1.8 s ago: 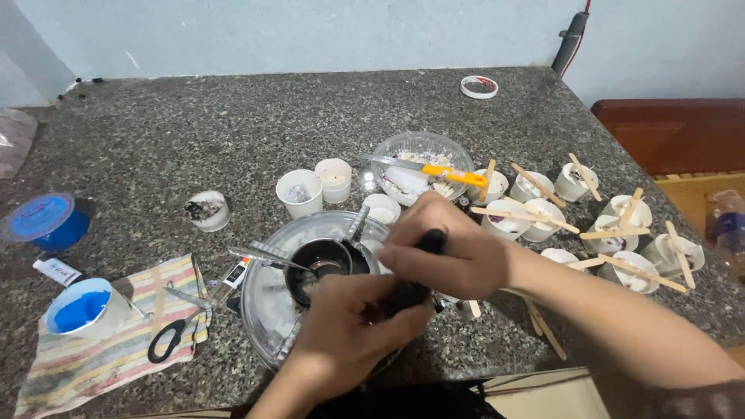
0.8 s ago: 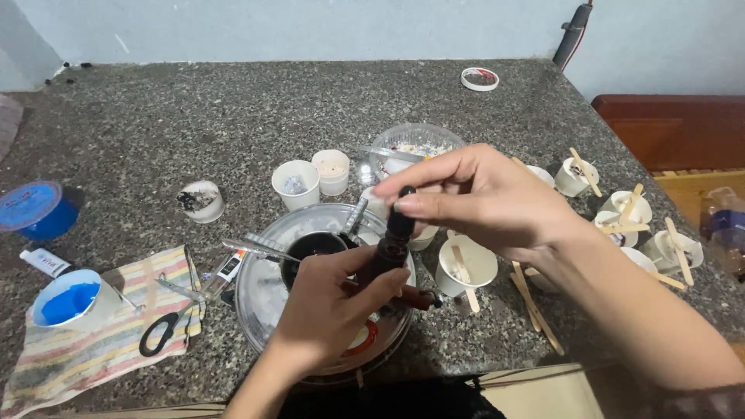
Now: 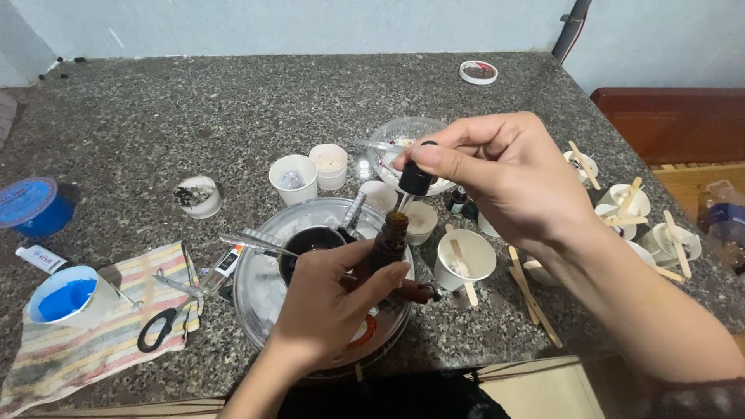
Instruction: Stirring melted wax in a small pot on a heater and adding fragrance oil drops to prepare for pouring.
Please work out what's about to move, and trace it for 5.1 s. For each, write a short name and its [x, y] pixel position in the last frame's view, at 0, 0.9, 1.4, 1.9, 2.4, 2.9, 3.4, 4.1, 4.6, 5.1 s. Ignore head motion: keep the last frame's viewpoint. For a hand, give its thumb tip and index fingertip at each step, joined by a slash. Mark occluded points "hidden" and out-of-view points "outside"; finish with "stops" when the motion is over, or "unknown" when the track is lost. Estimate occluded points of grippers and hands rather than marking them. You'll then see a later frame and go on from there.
amber glass bottle: [387, 255] [383, 251] [353, 242] [204, 216] [200, 248] [199, 255] [199, 262] [201, 253] [363, 265] [362, 261]
glass dropper with black cap: [414, 180] [423, 165] [473, 150] [495, 219] [491, 229] [489, 231] [474, 224] [485, 210] [454, 138] [390, 195]
left hand: [404, 264]/[414, 278] [401, 263]/[404, 281] [372, 257]/[363, 276] [230, 233]/[236, 218] [207, 262]/[219, 232] [200, 265]/[211, 234] [196, 273]/[208, 237] [210, 268]/[222, 241] [386, 282]/[376, 263] [389, 274]/[392, 269]
right hand: [417, 159]/[411, 154] [427, 145]/[418, 136] [482, 132]/[474, 133] [502, 209]/[494, 204] [494, 224]/[489, 217] [493, 225]/[487, 215] [475, 220]/[470, 214] [493, 203]/[486, 195] [473, 120]/[460, 111] [397, 179]/[389, 165]

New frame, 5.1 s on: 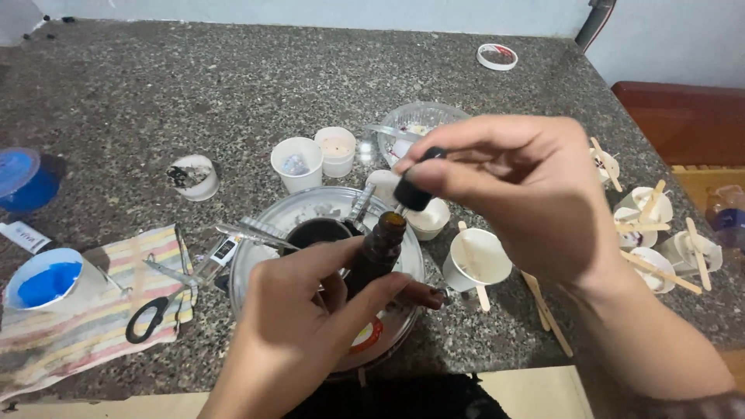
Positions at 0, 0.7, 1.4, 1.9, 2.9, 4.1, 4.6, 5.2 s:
amber glass bottle: [372, 262] [322, 227] [332, 223] [334, 224] [273, 203] [303, 214] [327, 223] [325, 222]
glass dropper with black cap: [413, 193] [340, 194] [374, 144] [362, 162] [369, 136] [376, 117] [376, 141] [344, 176]
left hand: [402, 279]/[404, 272] [348, 240]/[341, 202] [353, 241]/[352, 233] [353, 242]/[351, 241] [299, 217]/[296, 225] [327, 229]/[326, 204] [352, 237]/[338, 258] [347, 234]/[340, 247]
right hand: [421, 174]/[413, 157] [335, 174]/[338, 165] [372, 118]/[373, 114] [360, 140]/[361, 138] [366, 114]/[368, 111] [380, 92]/[377, 90] [375, 117]/[379, 112] [340, 150]/[343, 150]

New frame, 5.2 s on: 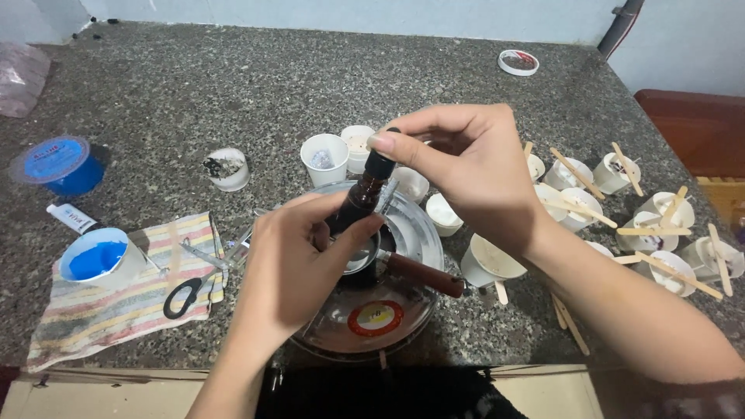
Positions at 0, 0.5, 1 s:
amber glass bottle: [359, 207] [354, 206] [309, 184]
glass dropper with black cap: [380, 164] [405, 129] [393, 144]
left hand: [380, 218]/[371, 232] [377, 215]/[367, 231] [331, 198]/[331, 187]
right hand: [378, 139]/[379, 140] [409, 103]/[409, 100] [392, 125]/[393, 123]

